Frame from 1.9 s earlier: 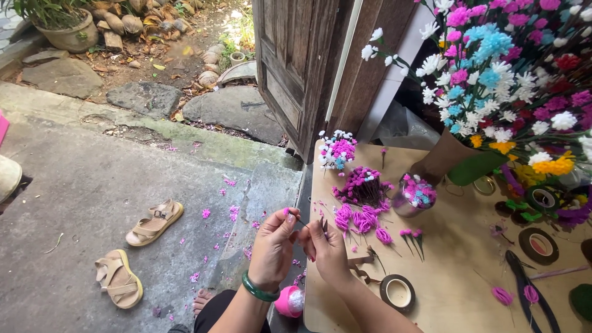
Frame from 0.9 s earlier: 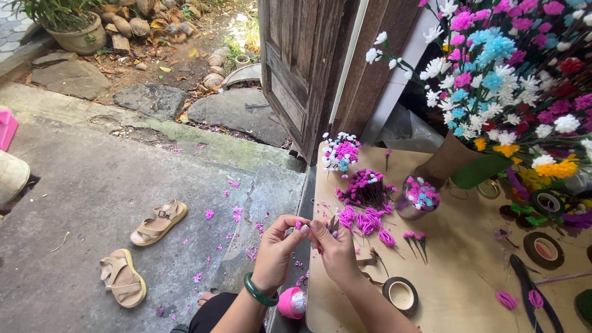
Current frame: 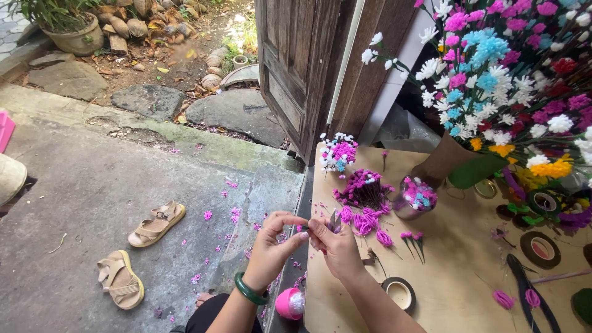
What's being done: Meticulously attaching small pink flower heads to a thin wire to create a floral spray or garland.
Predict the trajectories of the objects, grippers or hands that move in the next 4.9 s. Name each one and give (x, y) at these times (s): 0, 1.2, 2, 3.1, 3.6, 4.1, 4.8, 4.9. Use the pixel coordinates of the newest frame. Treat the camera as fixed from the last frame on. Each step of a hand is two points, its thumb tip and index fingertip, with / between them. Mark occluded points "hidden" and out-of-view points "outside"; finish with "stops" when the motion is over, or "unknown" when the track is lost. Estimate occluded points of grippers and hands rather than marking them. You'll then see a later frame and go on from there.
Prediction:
small pink flower on wire stem: (301, 228) (289, 233) (286, 227) (287, 225) (293, 231) (294, 224) (325, 237) (326, 236)
purple thread snips: (334, 224) (320, 233) (312, 239) (310, 240) (310, 240) (420, 263) (444, 291) (444, 291)
left hand: (305, 235)/(305, 225) (280, 228)/(291, 243) (296, 230)/(286, 239) (293, 231)/(286, 233) (296, 238)/(293, 237) (300, 233)/(300, 228) (324, 245)/(331, 239) (325, 247)/(332, 239)
right hand: (312, 221)/(315, 238) (300, 235)/(302, 240) (291, 240)/(303, 246) (290, 243)/(298, 248) (282, 249)/(302, 247) (412, 265)/(420, 255) (399, 277)/(396, 268) (370, 273)/(380, 266)

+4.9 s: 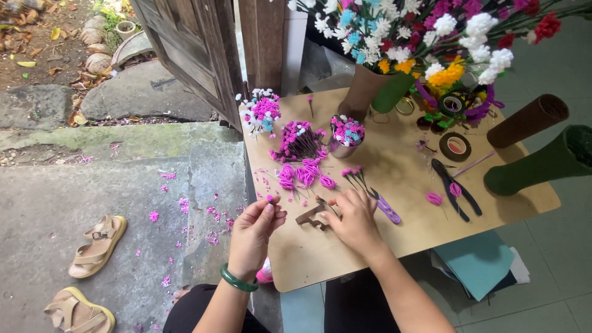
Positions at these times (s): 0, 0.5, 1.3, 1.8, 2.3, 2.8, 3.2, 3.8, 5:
small pink flower on wire stem: (270, 199) (286, 207) (286, 209) (287, 212) (283, 215) (288, 221) (292, 216) (289, 216) (290, 227)
left hand: (272, 209)/(277, 199) (283, 220)/(284, 209) (278, 226)/(272, 218) (277, 226)/(280, 213) (274, 225)/(280, 222) (281, 224)/(283, 232) (289, 231)/(286, 219) (283, 227)/(283, 227) (304, 260)/(274, 242)
right hand: (322, 216)/(329, 206) (311, 209)/(311, 206) (289, 212)/(306, 175) (291, 216)/(311, 177) (281, 222)/(274, 207) (284, 225)/(276, 215) (291, 221)/(294, 221) (288, 221)/(298, 221) (286, 232)/(309, 231)

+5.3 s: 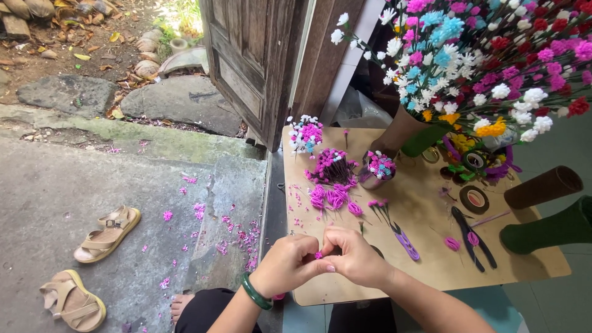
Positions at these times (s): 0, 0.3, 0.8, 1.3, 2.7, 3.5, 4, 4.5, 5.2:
small pink flower on wire stem: (318, 255) (324, 257) (328, 263) (330, 260) (315, 231) (318, 236) (315, 235) (317, 232) (319, 232)
left hand: (335, 269)/(305, 262) (324, 254)/(305, 262) (328, 260)/(310, 264) (325, 259)/(323, 258) (317, 233)/(317, 236) (326, 243)/(316, 237) (321, 236)/(327, 236) (326, 243)/(316, 235) (328, 244)/(316, 233)
right hand: (318, 262)/(333, 260) (323, 267)/(333, 265) (326, 261)/(334, 264) (333, 259)/(338, 264) (319, 237)/(323, 246) stops

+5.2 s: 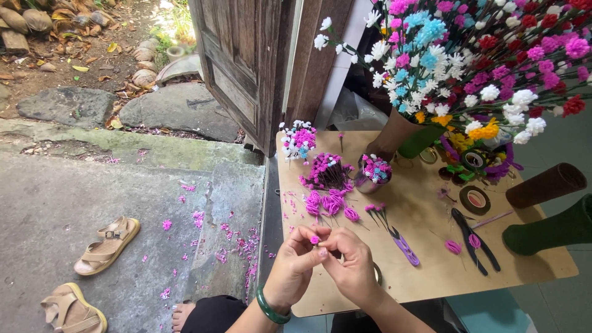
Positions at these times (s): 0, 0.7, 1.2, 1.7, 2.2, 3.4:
small pink flower on wire stem: (315, 240) (314, 232) (307, 232) (304, 230) (302, 232) (311, 227)
left hand: (325, 253)/(313, 241) (324, 248)/(311, 234) (310, 235)/(314, 236) (310, 237)/(309, 231) (312, 238)/(303, 237) (312, 233)/(315, 232)
right hand: (319, 249)/(320, 253) (320, 245)/(322, 250) (317, 247)/(330, 256) (313, 245)/(324, 255) (311, 245)/(319, 252) (312, 245)/(333, 253)

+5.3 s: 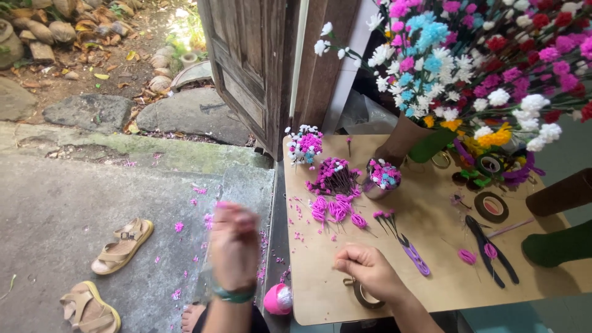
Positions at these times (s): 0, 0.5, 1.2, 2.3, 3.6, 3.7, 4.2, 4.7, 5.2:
small pink flower on wire stem: (223, 205) (293, 214) (305, 226) hidden hidden hidden hidden hidden hidden
left hand: (231, 210)/(233, 213) (297, 220)/(295, 217) (313, 232)/(307, 227) (278, 218)/(261, 199) (286, 227)/(280, 209) (293, 224)/(284, 208) (291, 224)/(283, 209) stops
right hand: (335, 261)/(335, 266) (353, 236)/(361, 215) (315, 255)/(323, 229) (346, 184)/(346, 184) (408, 222)/(407, 210) (405, 220)/(403, 211) (399, 214)/(396, 212) (392, 215)/(392, 220) (400, 185)/(396, 177)

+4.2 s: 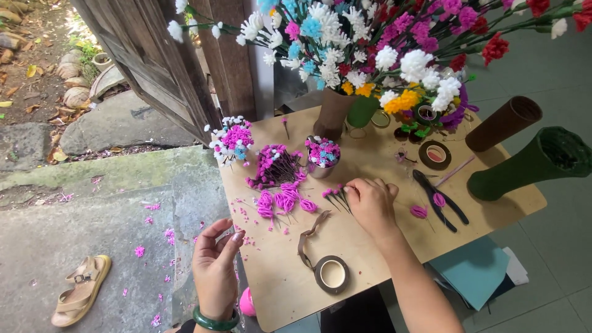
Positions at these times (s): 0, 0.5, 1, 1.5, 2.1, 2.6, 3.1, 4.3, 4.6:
purple thread snips: (368, 229) (368, 229) (368, 229) (368, 229) (368, 229) (368, 229) (368, 229) (374, 215) (310, 288)
fluffy pink flower on wire stem: hidden hidden hidden (344, 135) (237, 252) (237, 271) (237, 271) (228, 257) (222, 257)
left hand: (236, 237)/(224, 223) (232, 238)/(228, 223) (232, 239)/(228, 225) (241, 238)/(238, 224) (246, 263)/(255, 252) (152, 278)/(174, 274) (242, 280)/(244, 274) (237, 261)/(232, 253) (230, 262)/(225, 251)
right hand: (351, 190)/(348, 188) (346, 192)/(347, 197) (344, 162)/(339, 155) (340, 137)/(342, 137) (255, 256)/(251, 244) (246, 291)/(249, 299) (244, 291)/(245, 295) (377, 222)/(379, 220) (319, 297)/(303, 279)

